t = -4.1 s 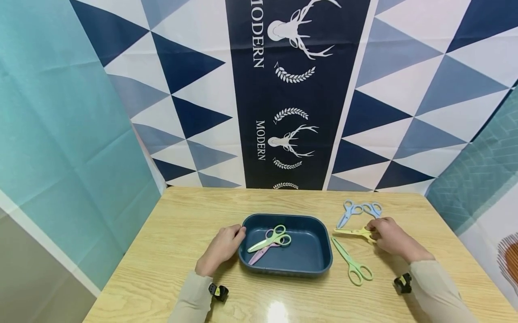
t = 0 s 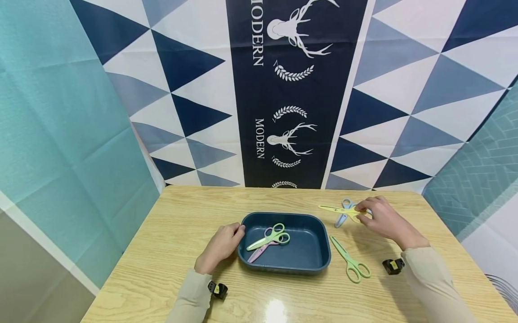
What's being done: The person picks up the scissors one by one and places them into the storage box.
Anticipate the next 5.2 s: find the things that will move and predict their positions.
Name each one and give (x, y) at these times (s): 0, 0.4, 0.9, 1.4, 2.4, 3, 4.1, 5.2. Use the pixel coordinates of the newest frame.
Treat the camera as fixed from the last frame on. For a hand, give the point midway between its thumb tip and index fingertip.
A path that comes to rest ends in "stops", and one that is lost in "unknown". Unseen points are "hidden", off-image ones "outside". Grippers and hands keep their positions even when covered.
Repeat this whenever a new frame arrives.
yellow scissors: (346, 212) (343, 211) (340, 211) (336, 208) (331, 206) (327, 205) (318, 207) (308, 209)
right hand: (365, 214) (362, 213) (359, 212) (353, 210) (350, 206) (345, 206) (335, 209) (326, 210)

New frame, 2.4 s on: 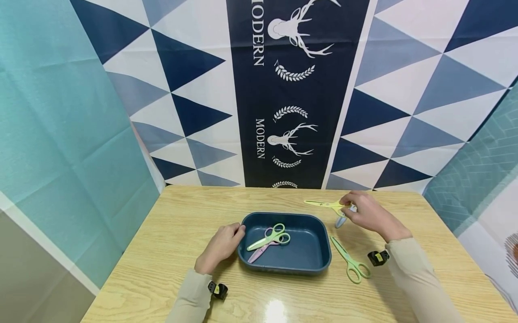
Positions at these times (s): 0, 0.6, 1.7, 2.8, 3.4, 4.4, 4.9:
yellow scissors: (332, 206) (328, 206) (318, 208) (308, 210) (303, 210) (293, 212) (290, 212)
right hand: (350, 207) (345, 207) (336, 210) (326, 210) (321, 210) (311, 211) (308, 212)

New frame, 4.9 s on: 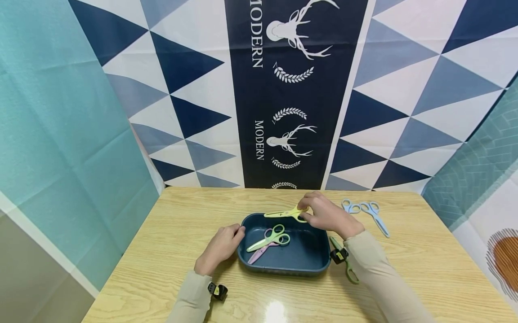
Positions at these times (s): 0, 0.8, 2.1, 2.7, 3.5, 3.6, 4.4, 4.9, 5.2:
yellow scissors: (289, 214) (284, 216) (277, 218) (275, 221) (272, 225) (272, 226) (271, 231) stops
right hand: (307, 213) (302, 214) (296, 216) (293, 218) (289, 223) (288, 223) (288, 229) (290, 233) (288, 234)

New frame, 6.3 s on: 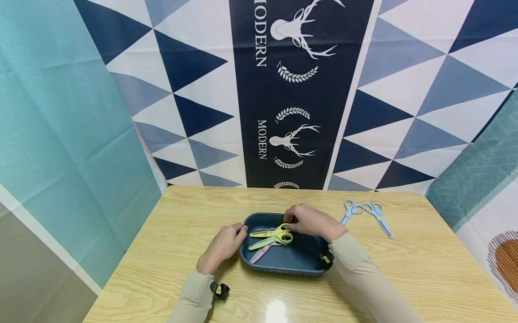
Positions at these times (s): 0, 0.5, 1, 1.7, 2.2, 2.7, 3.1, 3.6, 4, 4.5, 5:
right hand: (293, 226) (296, 220) (303, 214) (312, 208) (319, 209) (327, 212) (335, 218) (344, 227) (348, 235) (354, 244) (359, 253)

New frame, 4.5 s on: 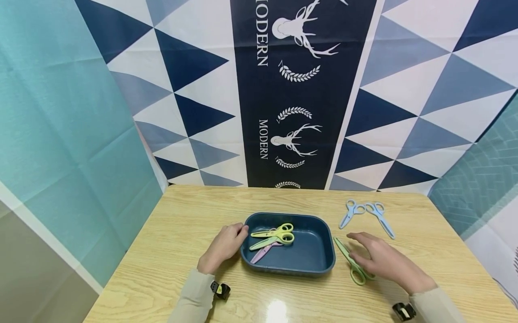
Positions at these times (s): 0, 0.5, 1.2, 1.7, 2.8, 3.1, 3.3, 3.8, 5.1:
light green scissors: (354, 263) (354, 263) (354, 263) (354, 263) (355, 262) (355, 263) (355, 263) (356, 257) (355, 244)
right hand: (355, 245) (361, 254) (365, 261) (366, 266) (367, 268) (367, 269) (366, 269) (366, 266) (368, 249)

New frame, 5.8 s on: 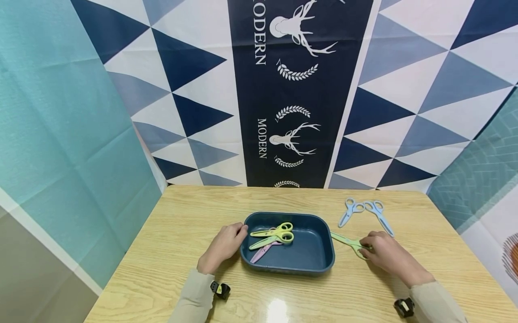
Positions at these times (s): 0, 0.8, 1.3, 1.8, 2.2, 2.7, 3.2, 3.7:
light green scissors: (355, 243) (356, 244) (358, 240) (360, 237) (360, 236) (362, 229) (361, 226) (360, 224)
right hand: (367, 249) (371, 248) (374, 244) (376, 242) (378, 240) (379, 234) (379, 232) (377, 229)

